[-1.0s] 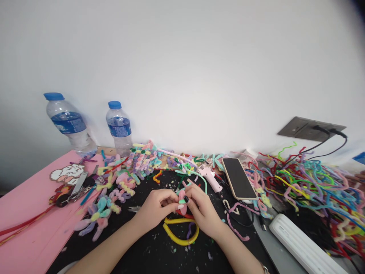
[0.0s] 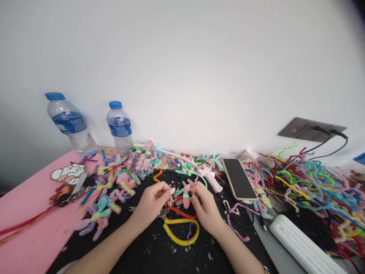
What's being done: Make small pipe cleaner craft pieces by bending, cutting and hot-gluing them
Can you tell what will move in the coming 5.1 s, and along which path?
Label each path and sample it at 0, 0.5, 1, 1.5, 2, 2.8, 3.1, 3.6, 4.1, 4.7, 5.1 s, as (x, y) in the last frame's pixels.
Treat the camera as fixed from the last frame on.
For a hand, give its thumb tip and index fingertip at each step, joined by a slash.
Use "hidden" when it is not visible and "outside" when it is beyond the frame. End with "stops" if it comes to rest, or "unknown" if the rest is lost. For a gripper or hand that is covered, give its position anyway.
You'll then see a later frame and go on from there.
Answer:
pink pipe cleaner piece with mint band: (186, 196) (186, 196) (186, 196) (186, 197) (186, 197) (186, 196) (186, 196) (186, 196) (199, 186) (194, 189) (194, 189)
left hand: (173, 189)/(170, 200) (174, 190)/(175, 197) (171, 185)/(169, 197) (174, 190)/(174, 195) (171, 185)/(172, 192) (172, 186)/(174, 193) (174, 190)/(174, 195) (167, 183)/(162, 198) (161, 176)/(162, 185) (172, 183)/(170, 196) (168, 181)/(166, 197)
right hand: (191, 193)/(191, 203) (191, 192)/(191, 203) (192, 193)/(192, 203) (191, 193)/(190, 203) (191, 193)/(190, 203) (191, 194)/(191, 203) (191, 194)/(190, 203) (191, 194)/(190, 203) (204, 184)/(200, 192) (200, 187)/(196, 196) (199, 187)/(195, 197)

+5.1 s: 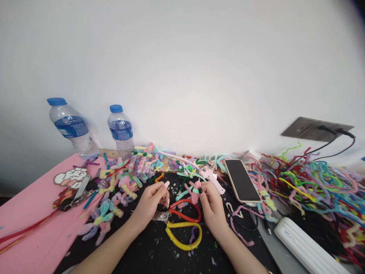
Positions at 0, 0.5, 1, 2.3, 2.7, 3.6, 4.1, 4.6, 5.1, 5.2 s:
pink pipe cleaner piece with mint band: (196, 192) (191, 197) (184, 206) (182, 204) (190, 198) (192, 193) (177, 195) (157, 197) stops
left hand: (170, 184)/(168, 200) (175, 194)/(176, 200) (184, 209)/(182, 214) (180, 202)/(177, 211) (176, 194)/(178, 204) (161, 177)/(158, 194) (151, 174)/(153, 185) (150, 172)/(151, 183) (153, 174)/(154, 189) (154, 174)/(154, 190)
right hand: (201, 190)/(197, 201) (197, 194)/(193, 205) (190, 206)/(189, 212) (190, 204)/(187, 205) (195, 196)/(192, 207) (197, 191)/(193, 200) (184, 189)/(183, 200) (161, 188)/(164, 195) (191, 176)/(192, 182) (194, 176)/(199, 183)

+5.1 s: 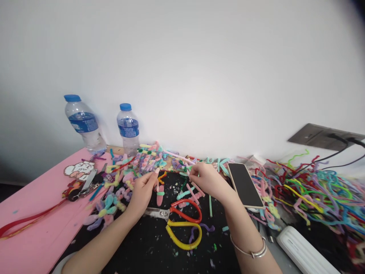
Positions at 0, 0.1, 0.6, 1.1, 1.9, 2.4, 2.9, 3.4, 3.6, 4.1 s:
bunch of pink and teal pipe cleaner scraps: (191, 193) (191, 193) (191, 193) (191, 193) (191, 193) (193, 192) (193, 192) (197, 187) (204, 166) hidden
left hand: (157, 172)/(157, 187) (158, 172)/(157, 188) (164, 176)/(162, 191) (171, 183)/(169, 196) (181, 204)/(176, 204) (184, 217)/(180, 203) (183, 216)/(183, 201) (184, 214)/(188, 203) stops
right hand: (194, 176)/(195, 182) (197, 177)/(201, 184) (198, 189)/(197, 191) (196, 190)/(197, 191) (197, 189)/(194, 189) (197, 195)/(194, 195) (197, 194)/(193, 193) (201, 187)/(198, 184) (206, 168)/(204, 165) (202, 166)/(201, 162)

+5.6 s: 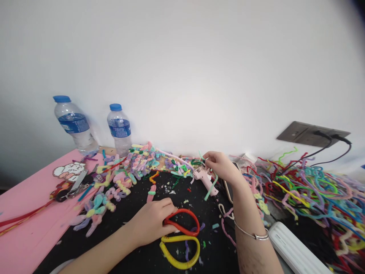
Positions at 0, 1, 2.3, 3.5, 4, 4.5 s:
long mint green pipe cleaner: (214, 178) (197, 179) (179, 193) (164, 191) (169, 190) (176, 180)
left hand: (177, 227)/(178, 217) (164, 183)/(158, 195) (161, 182)/(161, 185) (161, 184)/(154, 204) (160, 183)/(153, 204) (151, 173)/(146, 190)
right hand: (207, 163)/(202, 162) (192, 175)/(185, 178) (177, 190)/(177, 197) (175, 192)/(175, 198) (179, 193)/(178, 197) (186, 184)/(186, 187)

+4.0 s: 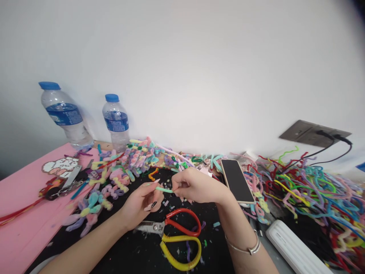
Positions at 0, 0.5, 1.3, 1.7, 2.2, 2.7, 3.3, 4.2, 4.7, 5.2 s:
long mint green pipe cleaner: (172, 191) (182, 179) (170, 190) (170, 191) (173, 214) (169, 217) (167, 219) (166, 220) (166, 177) (165, 178)
left hand: (160, 181)/(153, 203) (151, 171)/(146, 189) (164, 179)/(161, 193) (165, 183)/(161, 194) (173, 212)/(165, 219) (173, 228)/(163, 232) (169, 236)/(160, 239) (172, 237)/(159, 238) (164, 181)/(164, 177) (159, 181)/(160, 182)
right hand: (181, 193)/(181, 197) (188, 183)/(189, 186) (175, 192)/(176, 197) (173, 193)/(175, 199) (184, 208)/(182, 211) (176, 205)/(176, 208) (173, 210)/(171, 209) (168, 207)/(173, 210) (174, 170)/(176, 178) (173, 172)/(177, 180)

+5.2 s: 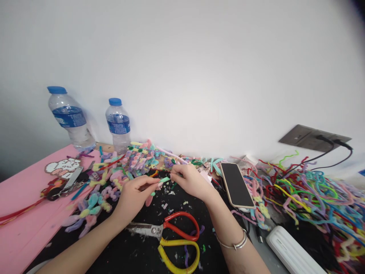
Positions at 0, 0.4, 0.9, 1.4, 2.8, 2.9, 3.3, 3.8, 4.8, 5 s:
long mint green pipe cleaner: (164, 180) (161, 180) (160, 179) (160, 178) (164, 183) (164, 184) (167, 192) (164, 195) (167, 195) (168, 192)
left hand: (159, 183)/(159, 184) (158, 180)/(158, 182) (157, 179)/(156, 181) (155, 177)/(154, 179) (153, 174)/(151, 186) (154, 174)/(152, 187) (149, 171)/(152, 173) (150, 171)/(153, 175) (151, 173)/(154, 177) (154, 174)/(156, 178)
right hand: (172, 175)/(176, 182) (169, 175)/(170, 182) (165, 176)/(168, 182) (165, 174)/(170, 183) (173, 184)/(179, 189) (175, 183)/(181, 189) (181, 181)/(183, 187) (173, 201)/(166, 204) (174, 191)/(168, 195) (175, 188)/(168, 193)

